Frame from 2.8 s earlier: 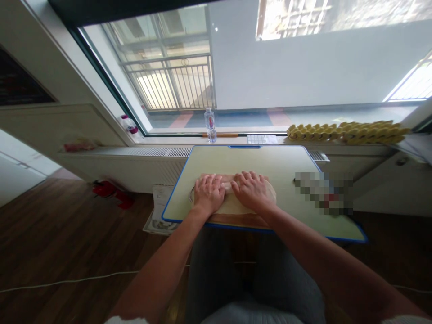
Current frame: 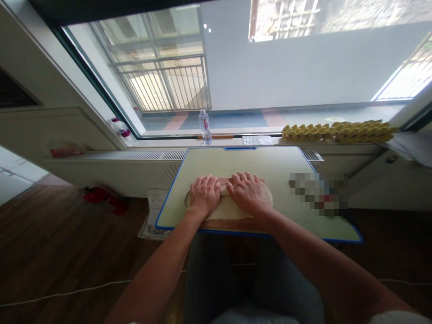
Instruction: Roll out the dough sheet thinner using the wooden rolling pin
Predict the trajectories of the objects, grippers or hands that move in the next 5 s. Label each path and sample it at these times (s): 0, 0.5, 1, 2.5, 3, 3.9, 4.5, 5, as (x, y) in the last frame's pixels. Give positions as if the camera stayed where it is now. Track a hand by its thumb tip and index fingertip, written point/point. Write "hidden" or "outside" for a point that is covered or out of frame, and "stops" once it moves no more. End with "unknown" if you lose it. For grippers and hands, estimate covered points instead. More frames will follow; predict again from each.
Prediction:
wooden rolling pin: (225, 188) (224, 189) (221, 182) (207, 194) (207, 200) (209, 199) (207, 186) (206, 183)
left hand: (218, 184)/(217, 178) (219, 187)/(216, 179) (218, 175)/(216, 170) (209, 189)/(206, 181) (214, 202)/(212, 188) (208, 185)/(208, 179) (204, 176)/(204, 179) (203, 173)/(202, 178)
right hand: (229, 182)/(232, 179) (228, 185)/(232, 182) (226, 174)/(229, 168) (210, 174)/(210, 172) (216, 182)/(217, 177) (217, 182)/(216, 174) (211, 174)/(212, 167) (209, 170)/(212, 165)

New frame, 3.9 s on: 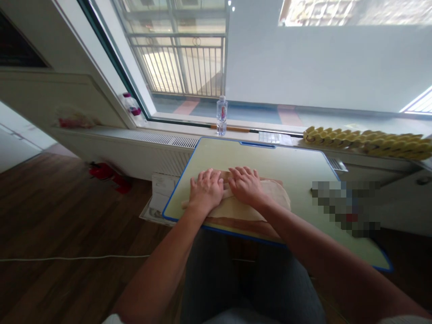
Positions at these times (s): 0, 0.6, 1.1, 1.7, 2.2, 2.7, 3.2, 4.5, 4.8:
wooden rolling pin: (220, 194) (219, 180) (218, 177) (225, 188) (240, 188) (237, 180) (240, 185) (236, 183) (236, 190)
left hand: (222, 180)/(221, 173) (218, 170)/(216, 172) (217, 166)/(215, 171) (222, 195)/(222, 188) (243, 184)/(237, 175) (240, 170)/(235, 166) (245, 190)/(244, 183) (243, 175)/(240, 172) (244, 188)/(243, 177)
right hand: (231, 178)/(230, 169) (225, 169)/(226, 161) (224, 164)/(226, 158) (240, 177)/(236, 170) (255, 170)/(253, 164) (250, 160)/(251, 157) (254, 167)/(254, 161) (251, 174)/(251, 166) (254, 181)/(253, 172)

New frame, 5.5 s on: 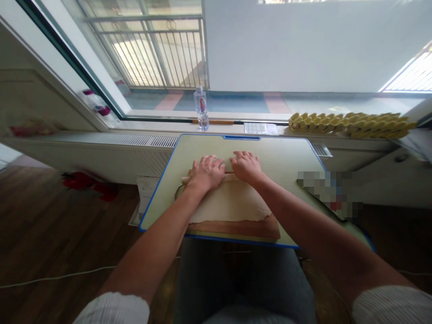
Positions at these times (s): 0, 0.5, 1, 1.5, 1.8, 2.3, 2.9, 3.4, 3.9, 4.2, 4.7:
wooden rolling pin: (218, 178) (219, 184) (226, 202) (242, 199) (227, 198) (232, 196) (250, 183) (249, 183) (246, 182) (233, 184) (224, 188)
pale dough sheet: (227, 201) (226, 200) (231, 201) (231, 199) (227, 198) (227, 202) (225, 200) (225, 200) (224, 200) (212, 201) (211, 201)
left hand: (223, 166)/(222, 161) (225, 173)/(224, 167) (225, 208)/(224, 199) (246, 203)/(243, 197) (232, 201)/(230, 195) (225, 199)/(224, 186) (193, 198)/(188, 199) (191, 199)/(191, 197) (190, 190)/(189, 192) (175, 190)/(173, 193) (200, 178)/(199, 176)
right hand: (233, 157)/(234, 153) (234, 168)/(236, 160) (247, 202)/(245, 192) (279, 189)/(274, 181) (272, 187)/(268, 184) (250, 201)/(246, 193) (270, 193)/(267, 185) (268, 192)/(266, 185) (265, 192)/(263, 184) (253, 193)/(250, 185) (251, 196)/(249, 188)

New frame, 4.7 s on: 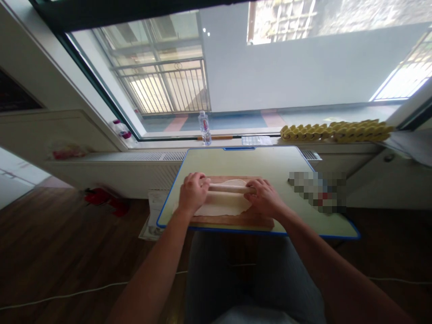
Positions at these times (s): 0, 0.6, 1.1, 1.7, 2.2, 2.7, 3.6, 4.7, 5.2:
wooden rolling pin: (225, 188) (230, 184) (230, 181) (229, 182) (237, 201) (216, 195) (210, 192) (224, 177) (223, 178)
pale dough sheet: (215, 200) (216, 202) (219, 204) (215, 202) (214, 197) (217, 201) (219, 198) (227, 191) (227, 189)
left hand: (206, 181)/(205, 179) (227, 178)/(226, 173) (226, 167)/(225, 165) (228, 178)/(226, 171) (233, 208)/(234, 195) (202, 203)/(204, 196) (197, 202)/(197, 195) (232, 175)/(230, 172) (231, 172)/(229, 172)
right hand: (249, 194)/(247, 188) (241, 170)/(243, 167) (237, 158)/(241, 159) (238, 169)/(244, 163) (250, 194)/(252, 183) (250, 184)/(251, 184) (241, 178)/(243, 182) (241, 176)/(243, 165) (251, 200)/(249, 194)

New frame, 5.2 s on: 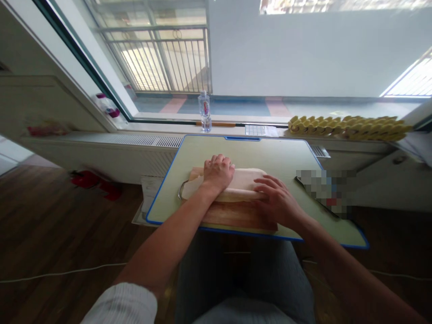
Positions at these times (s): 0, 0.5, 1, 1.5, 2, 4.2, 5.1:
wooden rolling pin: (223, 171) (225, 173) (226, 173) (231, 186) (232, 181) (229, 181) (229, 176)
right hand: (253, 199)/(250, 191) (243, 178)/(246, 177) (241, 162)/(241, 157) (244, 173)/(246, 160) (243, 169)/(245, 157) unknown

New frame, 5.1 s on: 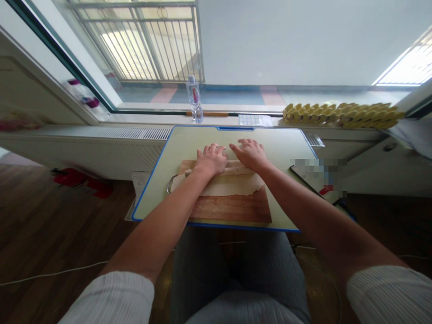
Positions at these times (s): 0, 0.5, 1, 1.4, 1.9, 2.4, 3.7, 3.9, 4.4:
wooden rolling pin: (222, 168) (224, 175) (226, 184) (228, 191) (233, 178) (239, 183) (236, 188) (233, 188) (231, 182)
left hand: (226, 154)/(225, 148) (230, 162)/(228, 153) (233, 174)/(231, 164) (231, 198)/(228, 187) (237, 181)/(232, 176) (239, 174)/(237, 163) (247, 187)/(245, 176) (224, 181)/(222, 172) (224, 171)/(218, 162)
right hand: (231, 144)/(238, 141) (235, 152)/(241, 144) (240, 166)/(246, 153) (246, 178)/(247, 165) (237, 153)/(237, 148) (245, 165)/(247, 153) (248, 167)/(248, 155) (242, 160)/(244, 154) (237, 152)/(243, 148)

